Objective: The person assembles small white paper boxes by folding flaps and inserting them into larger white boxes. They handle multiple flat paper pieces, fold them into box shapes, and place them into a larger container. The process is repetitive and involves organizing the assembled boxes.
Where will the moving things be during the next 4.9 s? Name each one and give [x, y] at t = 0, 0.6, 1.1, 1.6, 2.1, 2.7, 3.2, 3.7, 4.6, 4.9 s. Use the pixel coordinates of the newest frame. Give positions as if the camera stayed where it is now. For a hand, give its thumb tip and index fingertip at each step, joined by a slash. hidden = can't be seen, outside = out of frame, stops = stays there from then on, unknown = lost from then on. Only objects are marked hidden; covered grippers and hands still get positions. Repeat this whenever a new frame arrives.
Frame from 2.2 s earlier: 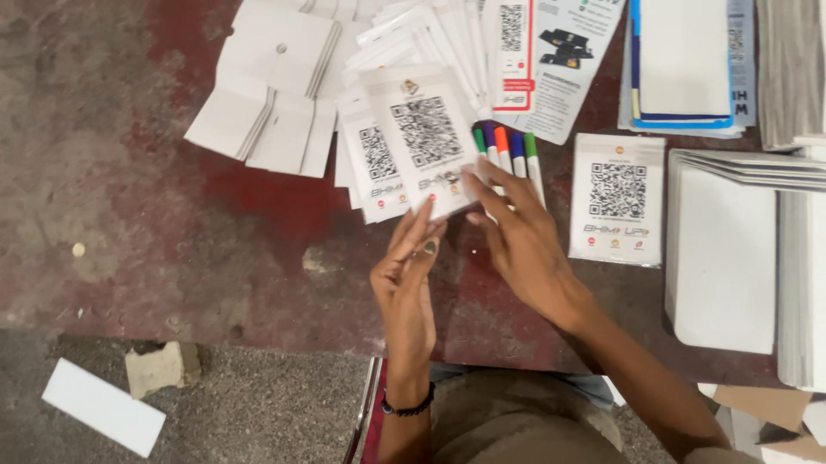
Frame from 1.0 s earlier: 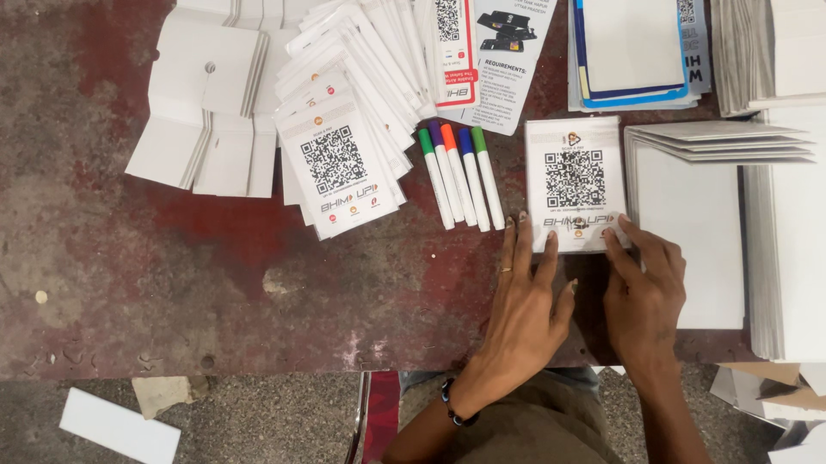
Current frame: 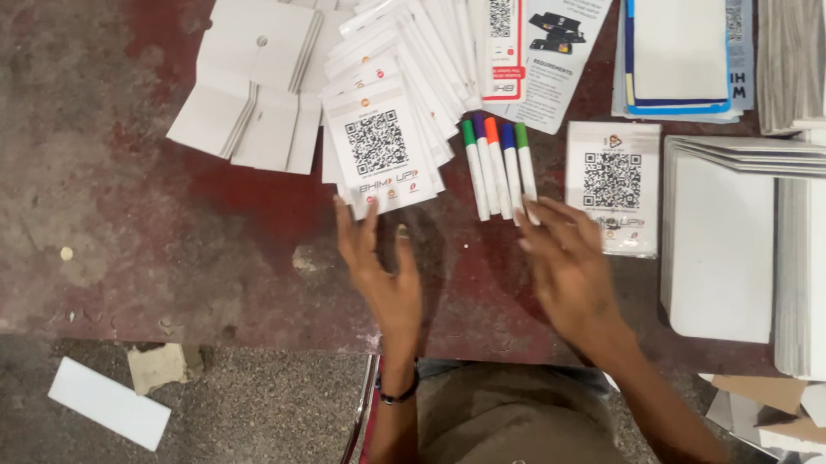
white QR code card in plastic sleeve: [378, 148] [378, 148] [377, 145] [480, 148] [610, 183] [608, 184] [608, 184] [611, 181] [611, 189] [611, 189]
left hand: [401, 233]/[376, 200] [373, 239]/[348, 207] [380, 225]/[365, 198] [467, 240]/[438, 197] [569, 257]/[558, 204] [576, 250]/[565, 204] [578, 248]/[564, 205] [574, 244]/[551, 193] [386, 232]/[353, 201] [396, 236]/[364, 202]
right hand: [527, 245]/[515, 213] [441, 235]/[427, 197] [443, 238]/[430, 197] [532, 236]/[533, 197] [642, 263]/[650, 235] [645, 263]/[651, 235] [640, 262]/[651, 235] [635, 259]/[649, 230] [420, 235]/[423, 186] [429, 234]/[436, 185]

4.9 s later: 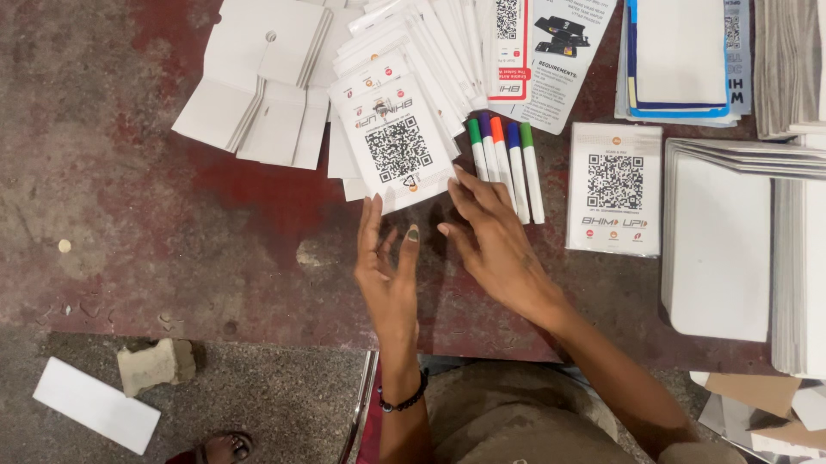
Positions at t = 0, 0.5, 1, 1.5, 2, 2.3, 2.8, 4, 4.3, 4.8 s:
white QR code card in plastic sleeve: [396, 144] [449, 145] [576, 156] [629, 184] [626, 185] [625, 186] [619, 187] stops
white QR code card in plastic sleeve: hidden [384, 134] [384, 134] [384, 134] [384, 134] [384, 134] [384, 134] [399, 147] [399, 154] [412, 155]
left hand: [412, 229]/[381, 195] [470, 243]/[436, 197] [574, 265]/[555, 208] [623, 281]/[611, 222] [626, 286]/[604, 227] [627, 287]/[602, 229] [622, 286]/[596, 224] [440, 238]/[399, 196] [445, 246]/[405, 202] [414, 213]/[390, 188]
right hand: [445, 228]/[452, 179] [503, 230]/[509, 184] [611, 264]/[627, 221] [652, 272]/[676, 237] [639, 277]/[667, 245] [637, 278]/[666, 247] [633, 273]/[666, 240] [454, 208]/[456, 167] [463, 209]/[460, 173] [485, 197]/[479, 164]

